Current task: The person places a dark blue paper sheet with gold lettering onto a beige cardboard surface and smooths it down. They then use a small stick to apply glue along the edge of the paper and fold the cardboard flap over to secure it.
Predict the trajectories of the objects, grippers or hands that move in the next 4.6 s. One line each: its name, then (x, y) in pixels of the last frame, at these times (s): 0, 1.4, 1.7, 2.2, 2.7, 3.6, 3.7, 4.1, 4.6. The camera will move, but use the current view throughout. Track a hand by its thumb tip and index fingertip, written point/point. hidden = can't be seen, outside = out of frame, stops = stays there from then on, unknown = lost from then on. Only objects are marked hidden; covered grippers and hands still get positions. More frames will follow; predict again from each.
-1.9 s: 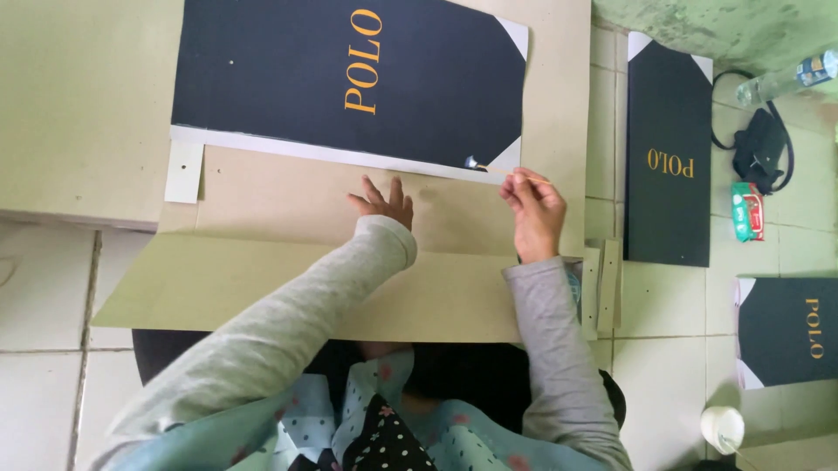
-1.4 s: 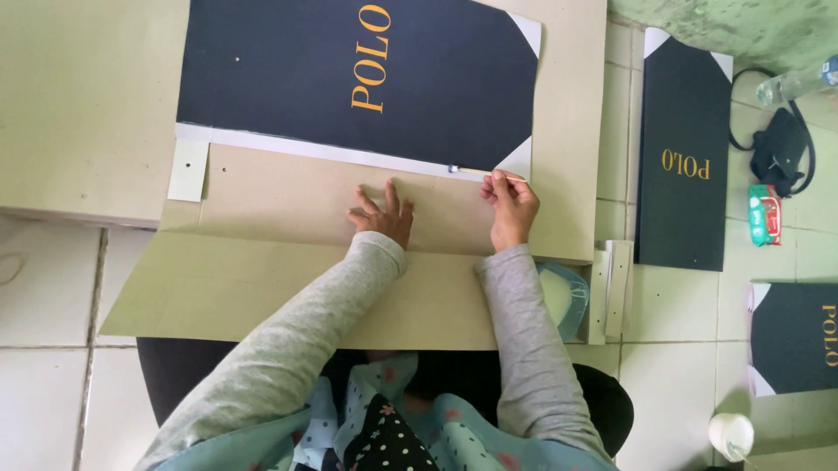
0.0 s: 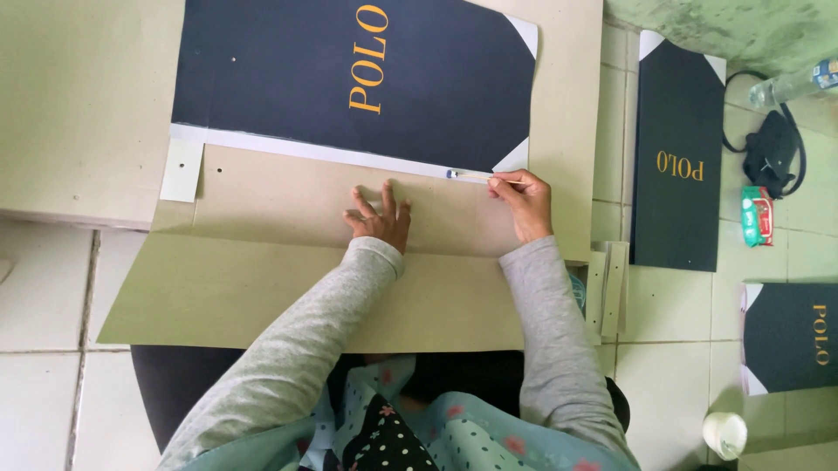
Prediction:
small glue stick with blue tip: (484, 178) (492, 181) (495, 181) (502, 183) (514, 186) (504, 174) (518, 175) (512, 168) (479, 168)
right hand: (491, 180)/(496, 173) (502, 184)/(492, 182) (507, 186)/(496, 184) (518, 189)/(503, 186) (530, 194)/(514, 188) (511, 177)/(505, 175) (526, 179)/(521, 179) (517, 174)/(512, 172) (490, 167)/(481, 165)

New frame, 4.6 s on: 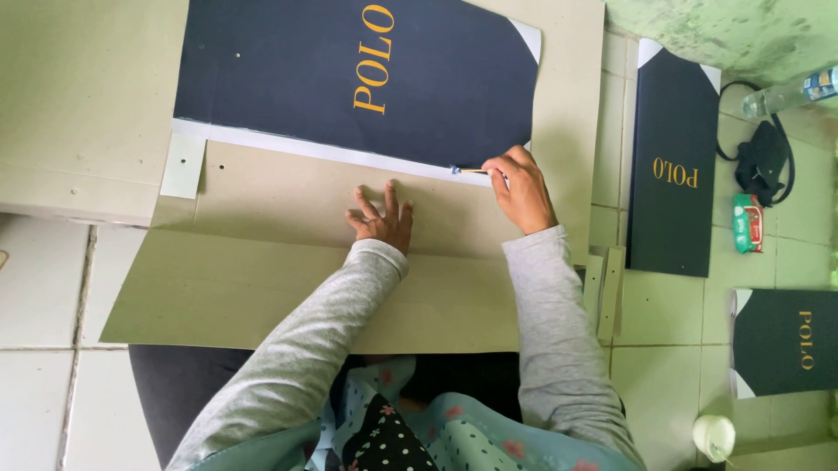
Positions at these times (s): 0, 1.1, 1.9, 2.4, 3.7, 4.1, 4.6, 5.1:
small glue stick with blue tip: (483, 171) (460, 160) (530, 170) (547, 172) (550, 173) (520, 169) (464, 160) (479, 172)
right hand: (494, 171)/(486, 169) (465, 155)/(461, 158) (537, 167)/(532, 169) (546, 171)/(545, 176) (549, 170)/(545, 176) (516, 165)/(511, 169) (463, 155)/(461, 163) (483, 164)/(479, 173)

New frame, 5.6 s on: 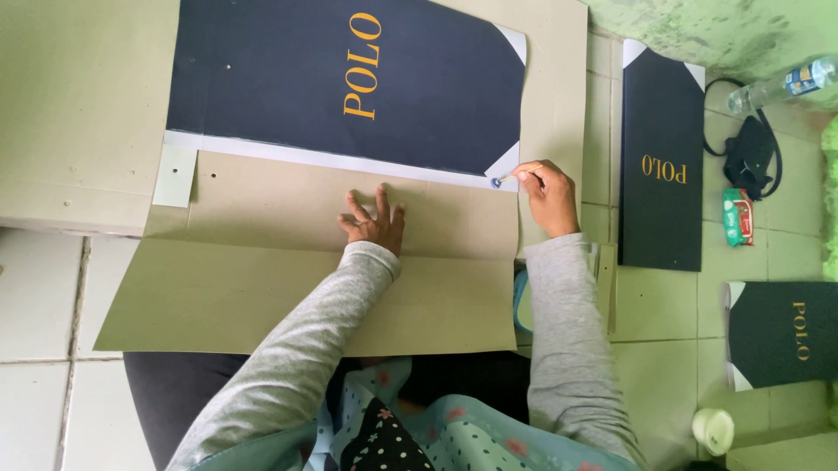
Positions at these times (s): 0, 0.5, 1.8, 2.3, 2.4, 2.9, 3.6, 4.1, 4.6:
small glue stick with blue tip: (517, 171) (486, 170) (524, 181) (530, 173) (513, 172) (545, 180) (503, 165) (536, 172) (488, 169)
right hand: (521, 169)/(514, 172) (485, 166)/(478, 169) (533, 180)/(524, 178) (538, 170)/(529, 167) (523, 169)/(514, 168) (552, 176)/(545, 175) (511, 165)/(503, 167) (539, 170)/(533, 171) (497, 165)/(489, 168)

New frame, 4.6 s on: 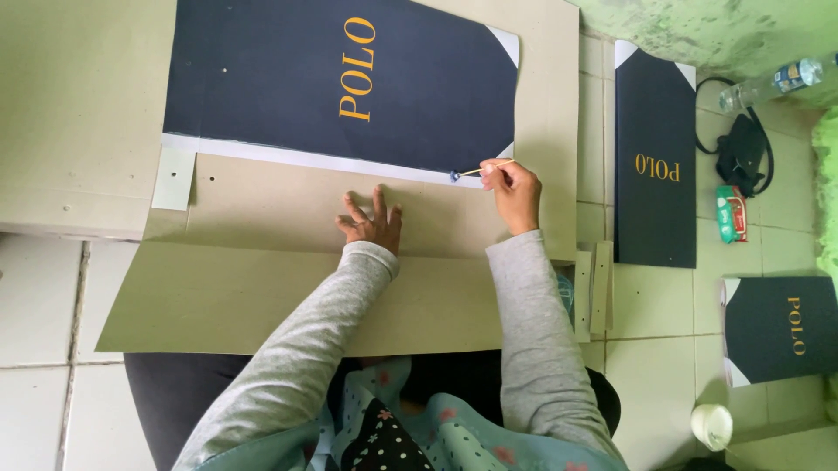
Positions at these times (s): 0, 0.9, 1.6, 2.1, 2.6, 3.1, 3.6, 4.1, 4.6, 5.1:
dark blue POLO paper bag sheet with beige inside: (339, 148) (339, 148) (342, 156) (351, 149) (357, 145) (353, 144) (349, 143) (344, 141) (339, 140) (331, 138)
small glue stick with blue tip: (484, 169) (595, 301) (573, 295) stops
left hand: (380, 240)/(396, 209) (207, 341)/(198, 257) (147, 318)/(151, 296) (175, 193)/(132, 166) (201, 189)/(169, 161) (203, 192)/(172, 166) (203, 191)/(172, 166) (200, 188)/(168, 147) (206, 181)/(172, 146) (210, 167)/(173, 138)
right hand: (492, 164)/(486, 168) (596, 300)/(601, 300) (531, 335)/(527, 301) (526, 230)/(542, 216) (503, 202)/(538, 177) (432, 206)/(453, 173) (266, 254)/(243, 222) (266, 253)/(242, 224) (264, 253)/(240, 224) (218, 169)/(205, 124)

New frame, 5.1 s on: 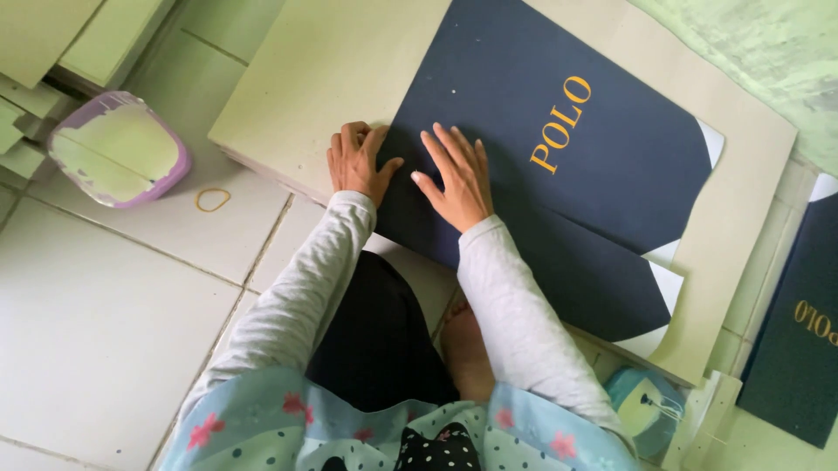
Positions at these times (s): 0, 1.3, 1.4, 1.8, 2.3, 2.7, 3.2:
left hand: (398, 166)/(385, 134) (398, 169)/(385, 142) (397, 169)/(385, 143) (396, 170)/(391, 133) (394, 176)/(400, 140) (402, 177)/(407, 139) (406, 162)/(416, 126)

